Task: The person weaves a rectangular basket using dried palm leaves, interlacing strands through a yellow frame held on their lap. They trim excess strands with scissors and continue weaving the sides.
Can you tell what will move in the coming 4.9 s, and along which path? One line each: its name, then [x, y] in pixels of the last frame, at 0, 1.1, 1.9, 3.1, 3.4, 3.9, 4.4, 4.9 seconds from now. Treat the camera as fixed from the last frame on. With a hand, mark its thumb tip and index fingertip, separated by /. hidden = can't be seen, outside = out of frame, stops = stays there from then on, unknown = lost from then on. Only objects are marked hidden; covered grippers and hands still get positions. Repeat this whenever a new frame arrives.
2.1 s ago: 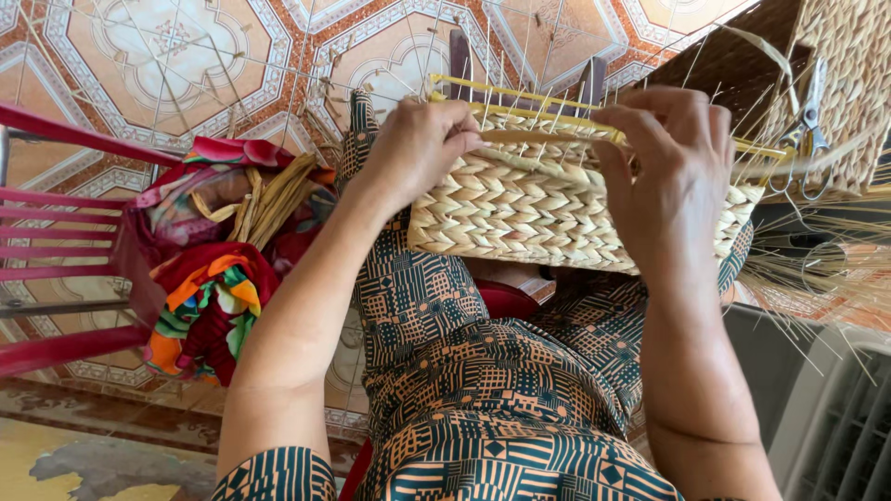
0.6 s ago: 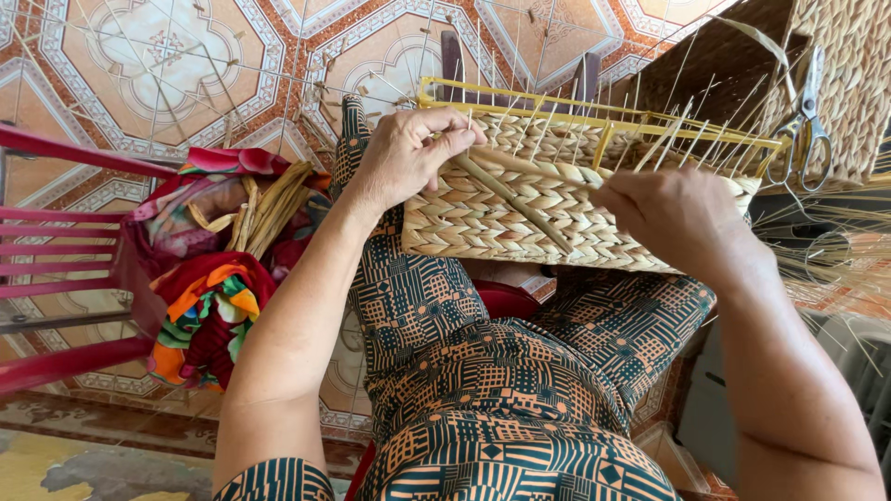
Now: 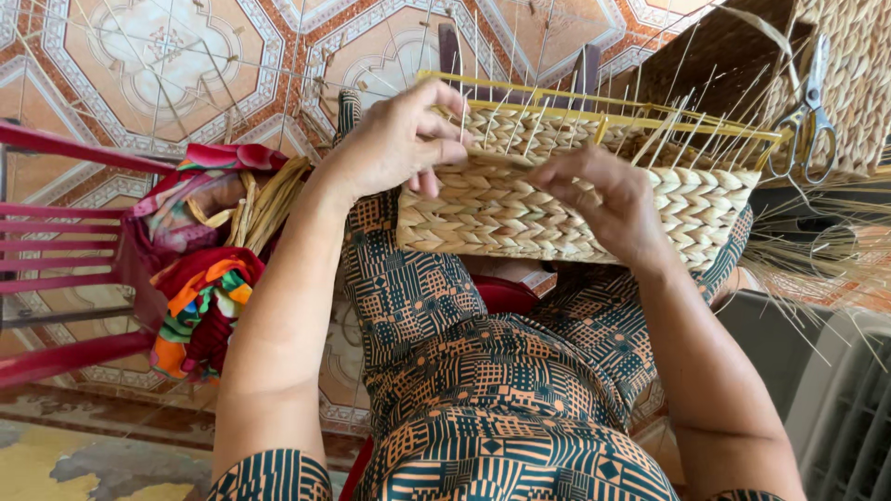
rectangular woven basket with yellow frame: [574, 188] [561, 220] [569, 182] [568, 166] [567, 161] [561, 153] [548, 177] [536, 186]
tan dried leaf strand: hidden [497, 232] [542, 131] [534, 157] [533, 162] [522, 147] [517, 137] [527, 213]
short greenish dried leaf strand: [501, 159] [504, 188] [511, 162] [512, 173] [512, 173] hidden hidden hidden
left hand: [463, 142]/[462, 118] [494, 141]/[498, 148] [510, 128]/[499, 136] [516, 110]/[521, 118] [507, 106]/[513, 119] [498, 126]/[506, 108] [507, 136]/[506, 137] [521, 121]/[531, 127]
right hand: [539, 183]/[529, 166] [515, 194]/[535, 191] [524, 173]/[515, 156] [576, 171]/[589, 166] [564, 178]/[577, 176] [530, 180]/[515, 163] [474, 132]/[475, 125] [506, 154]/[527, 148]

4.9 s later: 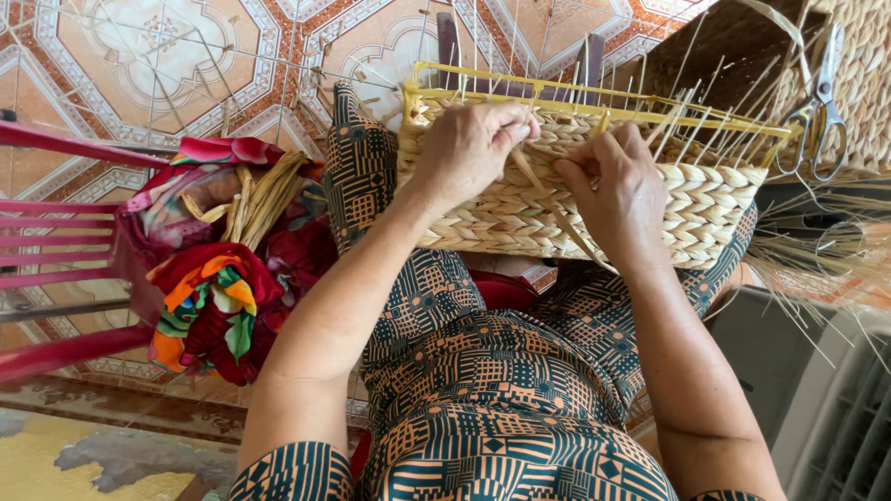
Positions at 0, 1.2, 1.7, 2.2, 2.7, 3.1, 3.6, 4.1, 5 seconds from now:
rectangular woven basket with yellow frame: [582, 181] [626, 42] [626, 42] [615, 151] [629, 131] [625, 137] [616, 123] [620, 115] [628, 110]
tan dried leaf strand: [557, 212] [562, 155] [544, 128] [509, 256] [514, 237] [517, 244] [543, 137] [653, 18] [587, 124]
long dried leaf strand: hidden [174, 119] [598, 208] outside [764, 188] [760, 179] [760, 165] [785, 215] [613, 225]
left hand: [560, 97]/[570, 106] outside [682, 221]/[701, 161] [502, 147]/[500, 118] [512, 123]/[508, 112] [509, 141]/[508, 130] [541, 103]/[545, 102] [532, 86]/[525, 70] [527, 66]/[523, 56]
right hand: [537, 139]/[564, 131] [581, 127]/[574, 78] outside outside [545, 113]/[557, 92] [525, 111]/[547, 92] [567, 147]/[571, 135] [567, 75]/[566, 53] [604, 152]/[645, 118]

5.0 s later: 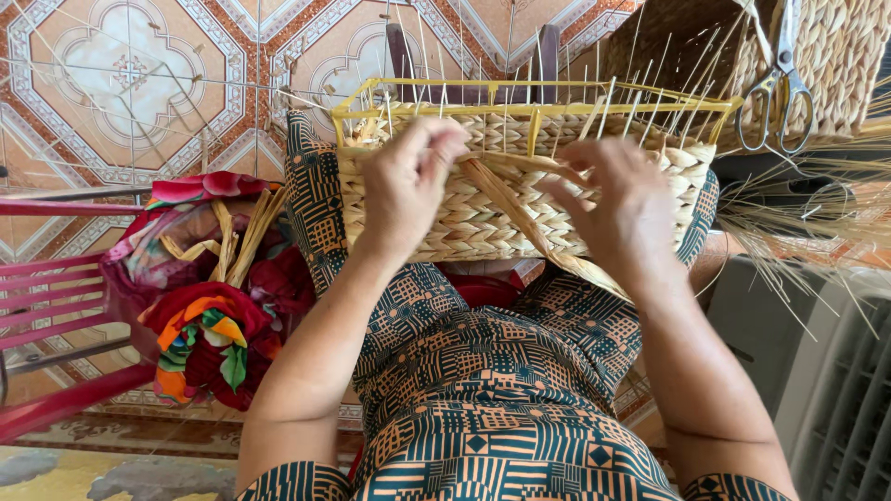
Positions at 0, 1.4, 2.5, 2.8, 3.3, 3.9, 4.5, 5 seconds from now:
rectangular woven basket with yellow frame: [529, 174] [524, 161] [516, 155] [516, 148] [509, 145] [512, 138] [506, 138] [495, 138]
tan dried leaf strand: [529, 161] [523, 207] [496, 168] [542, 109] [490, 50] [488, 74] [546, 122] [562, 121]
long dried leaf strand: [540, 239] [659, 132] [624, 173] [568, 183] [626, 225] [624, 212] [566, 196] [558, 173]
left hand: [473, 136]/[471, 128] [494, 139]/[510, 136] [500, 114]/[498, 111] [518, 124]/[513, 121] [503, 124]/[493, 111] [497, 107]/[506, 102] [446, 88]/[457, 78] [475, 146]/[514, 122]
right hand: [536, 186]/[562, 161] [544, 158]/[563, 136] [510, 188]/[526, 188] [559, 97]/[574, 95] [519, 121]/[515, 104] [535, 73]/[538, 62] [599, 133]/[602, 130] [560, 177]/[567, 158]

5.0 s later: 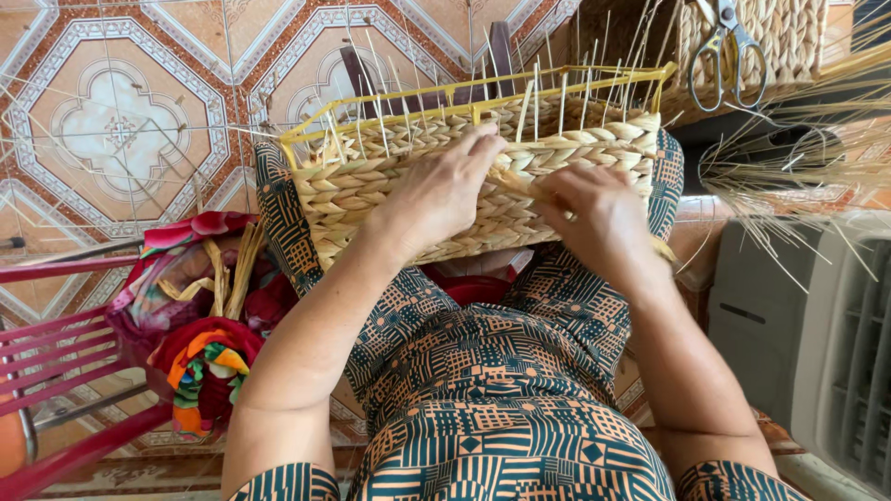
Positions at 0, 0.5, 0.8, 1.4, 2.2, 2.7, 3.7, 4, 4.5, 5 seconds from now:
rectangular woven basket with yellow frame: [476, 170] [478, 174] [477, 173] [473, 175] [476, 171] [469, 174] [457, 172] [458, 165] [455, 174] [455, 176]
tan dried leaf strand: [536, 146] [515, 163] [503, 173] [535, 232] [522, 133] [560, 140] [542, 152] [550, 167] [553, 195] [540, 175]
long dried leaf strand: [540, 192] [584, 103] [578, 115] [569, 146] [533, 157] [586, 187] [642, 62] [621, 86] [588, 144] [616, 149]
left hand: [461, 175]/[494, 149] [494, 138]/[491, 134] [488, 139]/[489, 136] [501, 148]/[517, 135] [510, 133]/[504, 130] [524, 136]/[535, 136] [523, 122]/[517, 121] [512, 121]/[514, 115] [539, 129]/[548, 133] [502, 127]/[508, 105]
right hand: [541, 197]/[545, 179] [517, 147]/[521, 140] [505, 145]/[503, 133] [594, 158]/[616, 151] [542, 134]/[533, 122] [579, 144]/[603, 128] [546, 140]/[548, 132] [558, 111]/[549, 109] [608, 158]/[621, 132] [578, 202]/[569, 185]

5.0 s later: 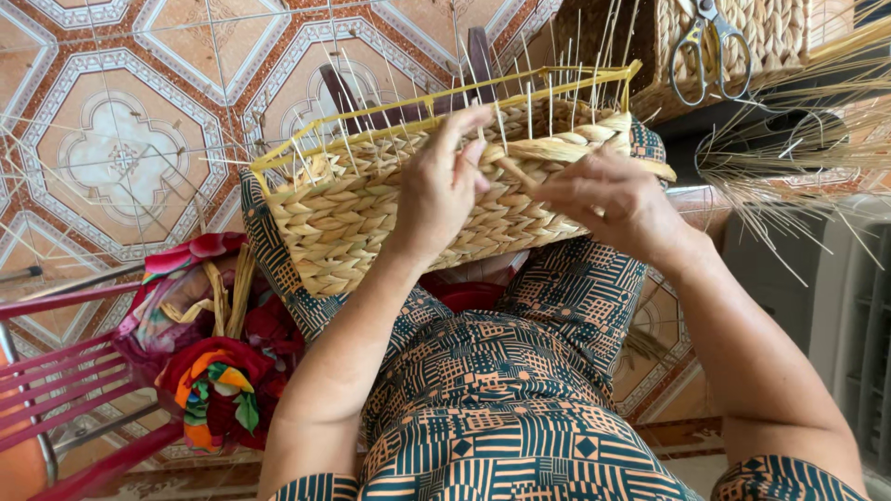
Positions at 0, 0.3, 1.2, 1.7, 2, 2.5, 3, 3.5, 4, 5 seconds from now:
rectangular woven basket with yellow frame: [445, 181] [445, 175] [440, 177] [446, 179] [453, 186] [493, 193] [505, 179] [470, 194] [447, 201] [451, 189]
tan dried leaf strand: [521, 174] [547, 144] [552, 136] [553, 135] hidden hidden hidden hidden hidden hidden
long dried leaf strand: [585, 146] [579, 152] [561, 171] [577, 210] [577, 210] [577, 210] [577, 210] [577, 210] [584, 223] [553, 216]
long pale dried leaf strand: hidden hidden hidden hidden hidden hidden [230, 280] [419, 275] [788, 245] [676, 188]
left hand: [483, 135]/[487, 115] [527, 150]/[528, 141] [533, 120]/[543, 117] [497, 119]/[508, 101] [261, 196]/[252, 178] [150, 288]/[141, 280] [212, 263]/[200, 264] [506, 252]/[500, 240] [523, 179]/[518, 165] [519, 175]/[516, 169]
right hand: [557, 195]/[546, 181] [570, 139]/[565, 129] [575, 129]/[592, 117] [578, 136]/[598, 131] [635, 130]/[638, 118] [667, 180]/[662, 172] [681, 164]/[679, 156] [601, 258]/[600, 230] [782, 295]/[792, 295] [531, 168]/[538, 156]

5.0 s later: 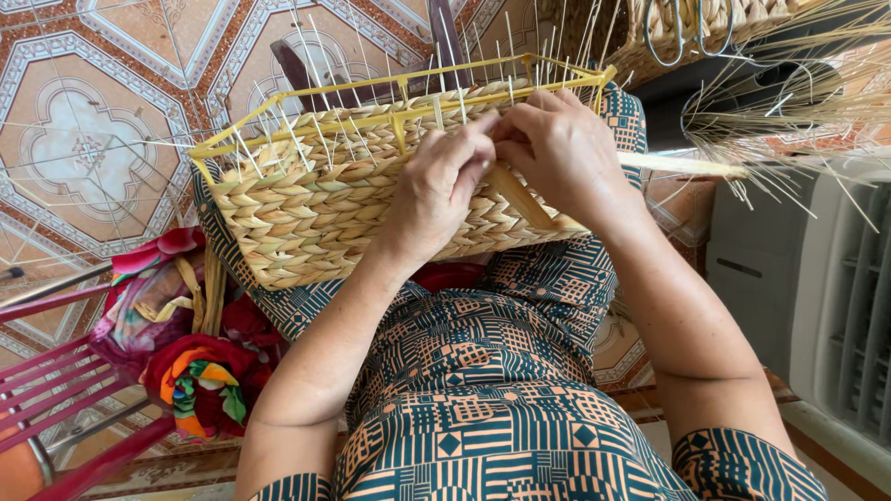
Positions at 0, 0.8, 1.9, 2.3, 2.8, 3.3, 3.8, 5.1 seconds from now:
long dried leaf strand: [526, 203] [680, 196] [553, 234] [553, 231] [522, 157] [542, 137] hidden hidden
long pale dried leaf strand: [668, 164] [667, 16] [695, 76] [685, 252] [632, 127] [632, 22] [572, 197] [642, 64]
left hand: [487, 156]/[482, 150] [513, 125]/[500, 130] [515, 129]/[518, 128] [501, 111]/[506, 106] [514, 114]/[504, 104] [528, 111]/[519, 117] [541, 116]/[542, 129] [543, 111]/[538, 109]
right hand: [501, 146]/[509, 132] [529, 146]/[533, 137] [560, 153]/[569, 119] [595, 135]/[622, 110] [530, 171]/[529, 146] [551, 123]/[551, 116] [554, 148]/[567, 121] [561, 104]/[557, 98]

